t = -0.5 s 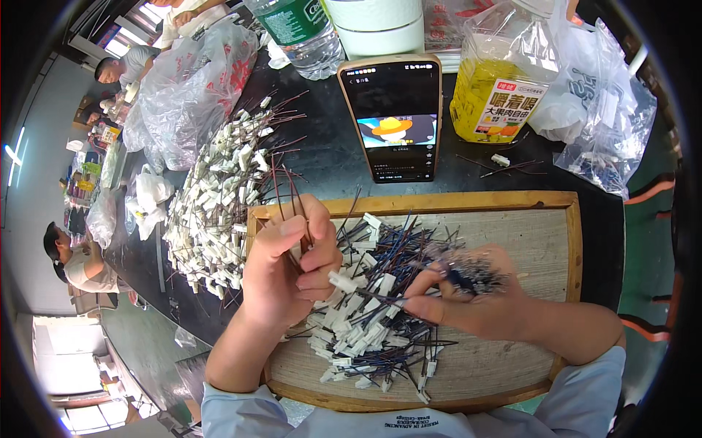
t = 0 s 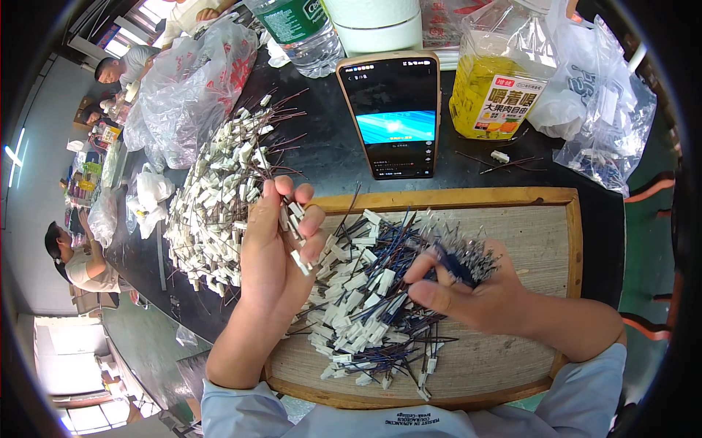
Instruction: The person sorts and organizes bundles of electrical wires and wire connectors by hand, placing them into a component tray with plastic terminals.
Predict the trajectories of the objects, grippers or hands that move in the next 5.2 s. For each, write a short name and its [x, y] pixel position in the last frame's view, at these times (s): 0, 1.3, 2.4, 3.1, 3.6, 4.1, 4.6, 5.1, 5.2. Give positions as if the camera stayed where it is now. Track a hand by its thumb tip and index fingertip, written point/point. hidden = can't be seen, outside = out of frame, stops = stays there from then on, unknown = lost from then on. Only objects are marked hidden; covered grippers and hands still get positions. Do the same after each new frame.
bundle of blue wires with metal terminals: [461, 261] [499, 281] [493, 260] [475, 248] [495, 261] [485, 270] [495, 260] [474, 270] [463, 275]
bunch of brown wires with white connectors: [293, 222] [366, 253] [338, 234] [336, 234] [370, 263] [368, 289] [360, 277] [297, 233] [302, 233]
white connector with blue and brown wires: hidden [376, 290] [360, 269] hidden hidden hidden hidden hidden hidden
left hand: [271, 184]/[289, 188] [362, 272]/[373, 264] [328, 227]/[355, 254] [320, 203]/[357, 193] [361, 243]/[396, 241] [383, 288]/[401, 252] [357, 263]/[373, 240] [276, 193]/[310, 206] [283, 191]/[311, 200]
right hand: [416, 293]/[414, 287] [428, 294]/[430, 288] [425, 285]/[428, 276] [434, 267]/[435, 257] [431, 284]/[436, 281] [423, 300]/[423, 286] [427, 279]/[428, 270] [416, 296]/[419, 283] [412, 301]/[418, 286]

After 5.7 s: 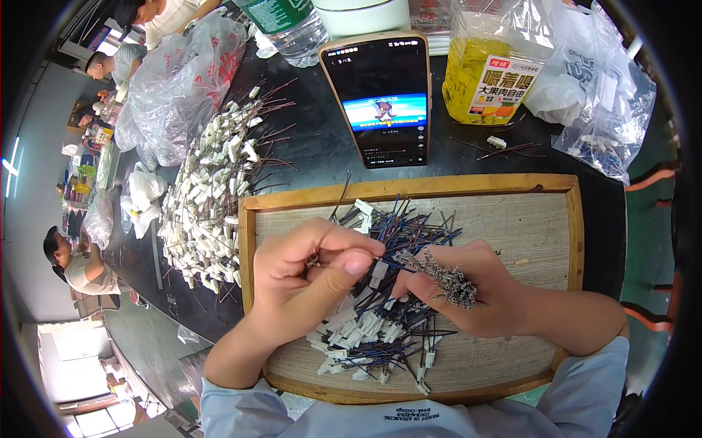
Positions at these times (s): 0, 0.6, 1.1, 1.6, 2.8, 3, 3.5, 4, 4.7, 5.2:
bundle of blue wires with metal terminals: [448, 280] [460, 252] [474, 257] [485, 261] [465, 248] [455, 242] [484, 252] [480, 254] [478, 251] [473, 244]
bunch of brown wires with white connectors: [318, 260] [317, 234] [333, 219] [353, 257] [282, 210] [300, 211] [344, 236] [368, 279] [303, 220] [333, 248]
left hand: [365, 261]/[372, 240] [287, 186]/[314, 190] [337, 230]/[355, 189] [368, 265]/[382, 231] [265, 181]/[289, 164] [278, 185]/[301, 169] [346, 242]/[363, 213] [374, 277]/[404, 236] [292, 220]/[325, 193] [349, 246]/[350, 211]
right hand: [412, 290]/[407, 288] [419, 273]/[414, 273] [419, 274]/[417, 272] [421, 274]/[418, 264] [414, 275]/[418, 267] [418, 264]/[423, 251] [416, 278]/[417, 276] [420, 274]/[417, 265] [419, 270]/[419, 263] [425, 272]/[425, 258]

